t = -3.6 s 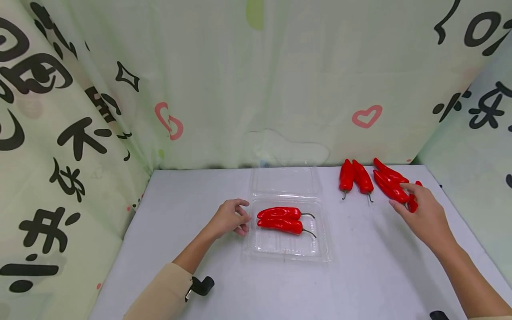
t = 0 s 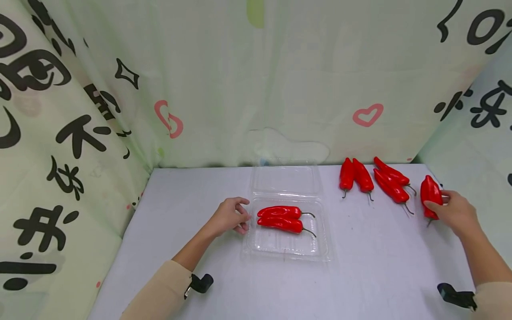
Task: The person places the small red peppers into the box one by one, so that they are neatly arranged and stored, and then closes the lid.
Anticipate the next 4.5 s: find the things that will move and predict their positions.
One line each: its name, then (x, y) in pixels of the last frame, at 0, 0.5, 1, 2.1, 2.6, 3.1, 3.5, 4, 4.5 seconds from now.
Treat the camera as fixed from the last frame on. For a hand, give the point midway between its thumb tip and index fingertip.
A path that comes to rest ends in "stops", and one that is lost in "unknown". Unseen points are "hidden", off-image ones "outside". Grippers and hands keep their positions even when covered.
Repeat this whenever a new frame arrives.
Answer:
red chili pepper: hidden (426, 191) (411, 185) (367, 188) (344, 195) (327, 200) (311, 204) (296, 212) (287, 219)

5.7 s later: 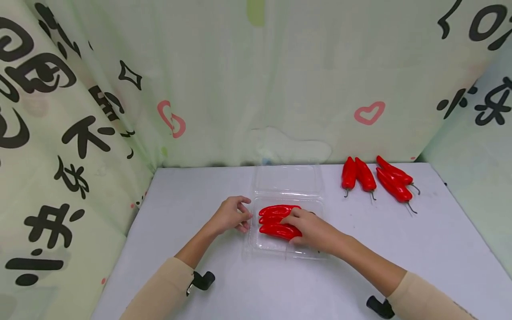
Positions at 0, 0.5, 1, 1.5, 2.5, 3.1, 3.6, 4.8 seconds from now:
right hand: (296, 234) (296, 236) (297, 236) (297, 236) (296, 236) (302, 229) (317, 208) (356, 174)

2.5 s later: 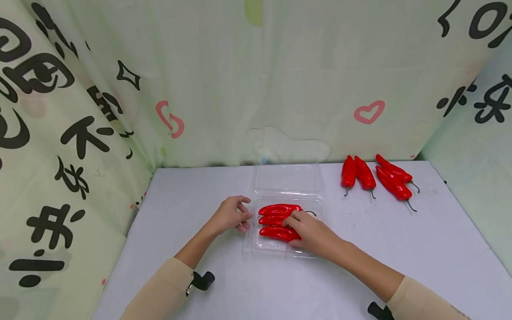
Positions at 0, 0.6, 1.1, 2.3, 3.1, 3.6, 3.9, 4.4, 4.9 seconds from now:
red chili pepper: (349, 172) (349, 172) (349, 172) (349, 172) (346, 173) (343, 173) (340, 173) stops
right hand: (296, 235) (302, 229) (317, 207) (356, 173) (354, 174) (351, 176) stops

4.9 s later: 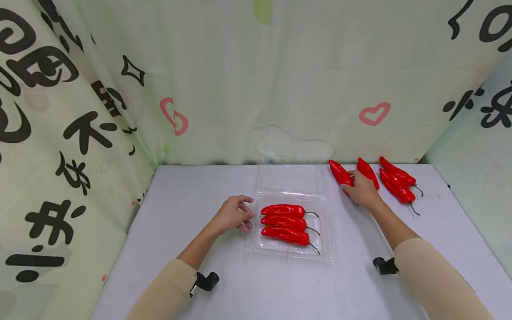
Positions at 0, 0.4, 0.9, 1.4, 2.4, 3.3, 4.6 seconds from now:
red chili pepper: (341, 175) (342, 175) (346, 179) (351, 180) (343, 185) (308, 199) (281, 230)
right hand: (353, 181) (353, 181) (357, 183) (362, 184) (355, 191) (323, 203) (296, 232)

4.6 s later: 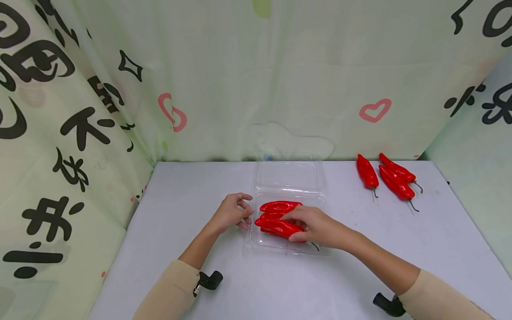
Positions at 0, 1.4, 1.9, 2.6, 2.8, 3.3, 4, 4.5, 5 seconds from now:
red chili pepper: (280, 228) (277, 239) stops
right hand: (295, 229) (291, 238) (295, 237) (296, 238) (296, 238) (296, 238) (308, 221) (325, 202) (347, 188)

